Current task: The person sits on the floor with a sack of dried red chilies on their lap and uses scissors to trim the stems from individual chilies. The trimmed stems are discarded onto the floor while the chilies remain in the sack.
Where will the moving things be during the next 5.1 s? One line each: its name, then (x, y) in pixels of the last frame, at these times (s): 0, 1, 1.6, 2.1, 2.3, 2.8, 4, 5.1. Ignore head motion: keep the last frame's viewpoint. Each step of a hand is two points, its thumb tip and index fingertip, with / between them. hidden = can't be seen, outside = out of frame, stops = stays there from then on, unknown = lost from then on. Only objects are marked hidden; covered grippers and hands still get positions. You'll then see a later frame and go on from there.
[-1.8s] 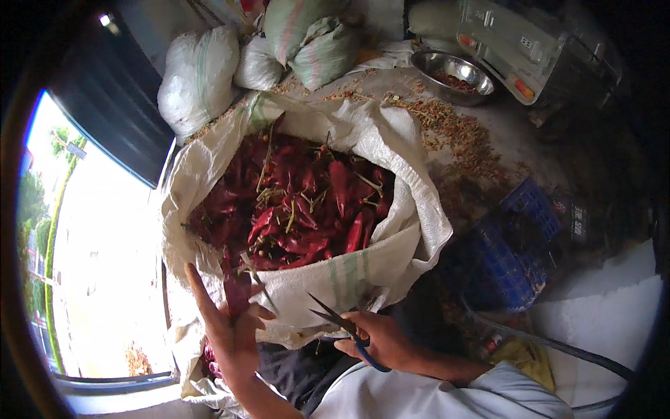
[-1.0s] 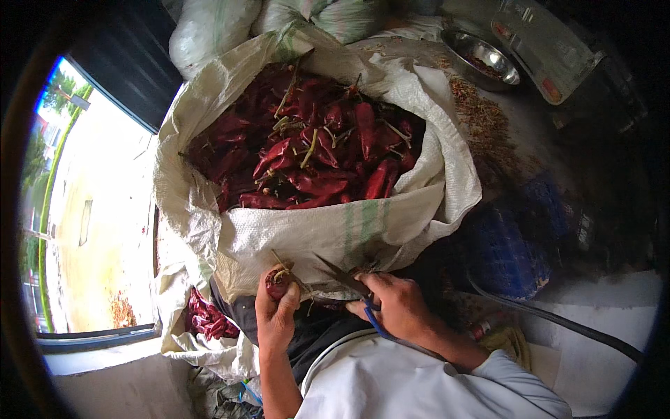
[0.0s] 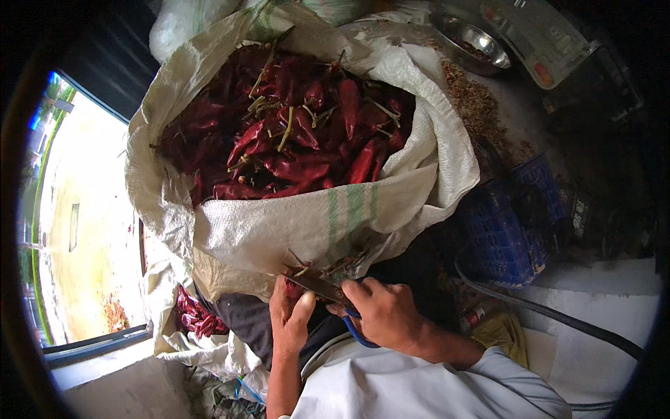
blue-handled scissors: (341, 301) (338, 309) (351, 313) (360, 299) (363, 298) (353, 317) (354, 274) (321, 293)
dried red chili: (293, 289) (295, 285) (290, 296) (275, 287) (274, 300) hidden hidden hidden
dried red chili: hidden hidden hidden hidden hidden hidden (306, 287) (273, 289)
left hand: (302, 286)/(305, 272) (288, 290)/(309, 274) (289, 303)/(295, 285) (281, 295)/(275, 269) (286, 307)/(269, 281) (204, 184)/(203, 166) (277, 291)/(274, 286) (286, 285)/(282, 277)
right hand: (340, 308)/(351, 290) (337, 332)/(330, 330) (340, 340)/(336, 320) (361, 322)/(364, 286) (372, 324)/(376, 292) (352, 345)/(350, 303) (364, 298)/(336, 291) (319, 316)/(324, 284)

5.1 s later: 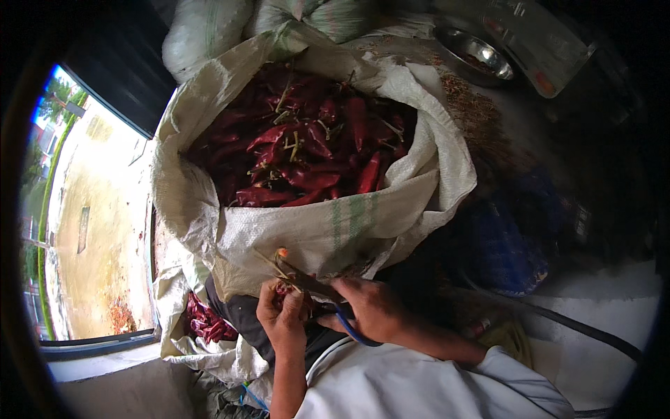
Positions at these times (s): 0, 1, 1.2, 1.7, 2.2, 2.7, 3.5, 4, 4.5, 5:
blue-handled scissors: (330, 297) (346, 313) (353, 309) (360, 304) (355, 301) (351, 285) (344, 297) (345, 299) (347, 300) (354, 296)
dried red chili: (285, 292) (297, 293) (295, 294) (262, 296) hidden hidden hidden hidden hidden hidden
dried red chili: hidden hidden hidden hidden hidden (315, 291) (287, 299) (294, 297) (292, 299) (279, 299)
left hand: (297, 288)/(293, 281) (306, 294)/(303, 286) (303, 298)/(299, 287) (275, 291)/(274, 281) (240, 207)/(244, 184) (308, 297)/(311, 279) (305, 290)/(295, 281) (312, 295)/(301, 280) (306, 296)/(301, 284) (298, 299)/(288, 288)
right hand: (327, 319)/(333, 289) (342, 335)/(340, 324) (366, 328)/(340, 329) (348, 330)/(352, 293) (340, 322)/(344, 299) (327, 309)/(329, 291) (329, 320)/(338, 283) (342, 309)/(350, 291) (341, 312)/(351, 293) (358, 317)/(339, 315)

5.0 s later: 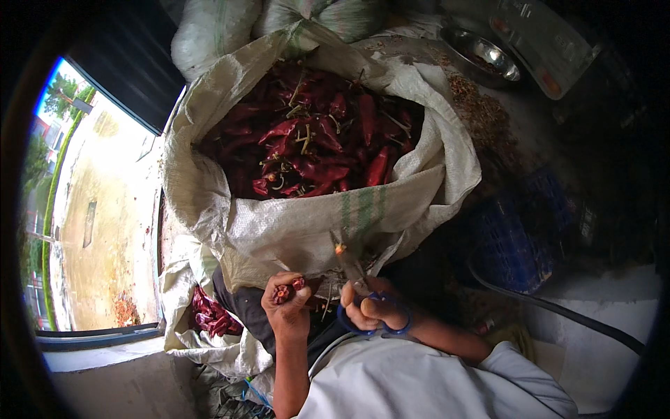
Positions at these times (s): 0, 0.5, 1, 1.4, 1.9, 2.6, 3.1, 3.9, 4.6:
blue-handled scissors: (361, 288) (365, 294) (353, 312) (354, 306) (353, 293) (339, 290) (348, 302) (356, 298) (346, 292)
dried red chili: hidden hidden hidden (224, 176) (241, 238) (289, 282) (301, 275) hidden hidden
left hand: (306, 291)/(295, 280) (200, 311)/(179, 308) (243, 149)/(246, 136) (227, 201)/(222, 189) (246, 250)/(243, 228) (298, 281)/(295, 271) (298, 277)/(298, 271) (230, 185)/(213, 184) (254, 258)/(248, 248)
right hand: (364, 308)/(346, 307) (358, 312)/(352, 307) (345, 331)/(340, 318) (345, 323)/(338, 312) (332, 316)/(334, 285) (331, 306)/(348, 279) (327, 317)/(334, 292) (342, 320)/(334, 299) (326, 319)/(332, 280)

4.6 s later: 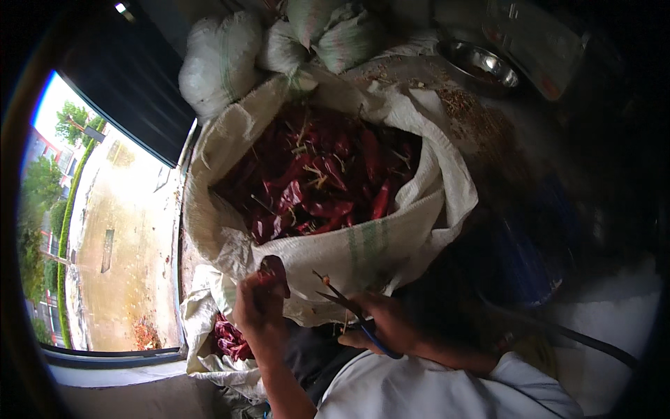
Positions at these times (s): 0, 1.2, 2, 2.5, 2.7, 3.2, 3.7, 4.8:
blue-handled scissors: (358, 315) (364, 326) (370, 313) (374, 301) (380, 298) (365, 309) (360, 319) (372, 318)
dried red chili: (273, 277) (316, 310) hidden hidden hidden hidden hidden hidden
dried red chili: hidden hidden hidden (338, 313) (343, 302) (328, 301) (310, 301) (288, 311)
left hand: (272, 288)/(266, 279) (313, 310)/(306, 304) (255, 231)/(249, 221) (333, 317)/(330, 314) (335, 312)/(329, 315) (332, 307)/(328, 293) (318, 308)/(302, 293) (294, 308)/(287, 302)
right hand: (340, 341)/(344, 305) (374, 323)/(352, 334) (360, 329)/(349, 320) (351, 317)/(347, 304) (352, 316)/(351, 300) (343, 319)/(348, 297) (349, 339)/(357, 306) (380, 335)/(358, 335)

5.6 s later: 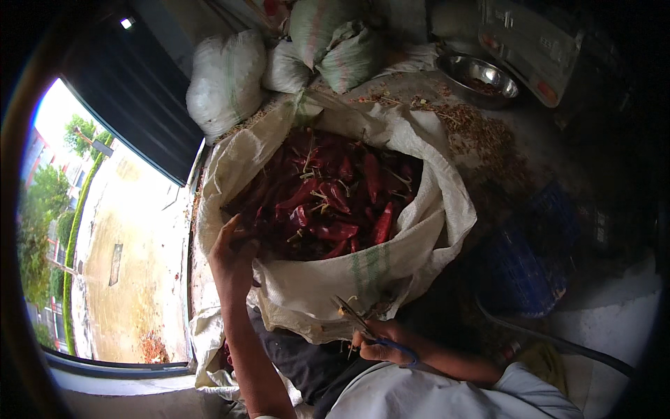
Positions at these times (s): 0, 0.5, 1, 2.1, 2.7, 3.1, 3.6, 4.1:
blue-handled scissors: (371, 334) (364, 333) (354, 325) (351, 338) (363, 343) (366, 345) (367, 352) (357, 347)
bunch of dried red chilies: hidden (248, 282) (301, 332) (319, 345) (320, 344) (320, 343) stops
left hand: (252, 241)/(247, 219) (231, 272)/(225, 254) (280, 313)/(279, 299) (304, 331)/(303, 321) (304, 326)/(305, 313) (306, 325)/(307, 315) (311, 331)/(309, 323) (311, 329)/(308, 321)
right hand: (361, 355)/(356, 345) (354, 352)/(352, 335) (344, 346)/(352, 314) (348, 352)/(359, 332) (358, 349)/(369, 332) (364, 347)/(372, 330) (361, 353)/(373, 338) (345, 363)/(352, 350)

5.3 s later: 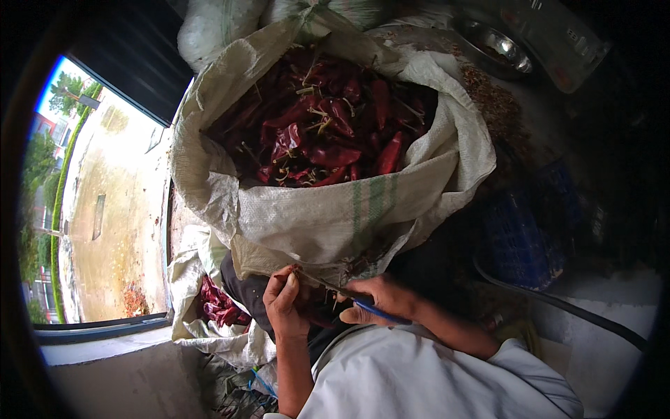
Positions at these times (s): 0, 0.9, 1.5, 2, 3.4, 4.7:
blue-handled scissors: (351, 299) (347, 295) (349, 298) (362, 298) (368, 304) (368, 276)
bunch of dried red chilies: (305, 293) (310, 300) (310, 303) (283, 305) hidden hidden
dried red chili: hidden hidden hidden hidden (225, 162) (343, 277)
left hand: (291, 277)/(294, 267) (296, 284)/(299, 274) (298, 285)/(302, 278) (264, 290)/(265, 280) (212, 179)/(226, 177) (321, 292)/(334, 250)
right hand: (341, 318)/(350, 305) (336, 309)/(350, 277) (336, 307)/(353, 287) (347, 315)/(357, 292) (353, 322)/(349, 293) (340, 289)/(348, 256)

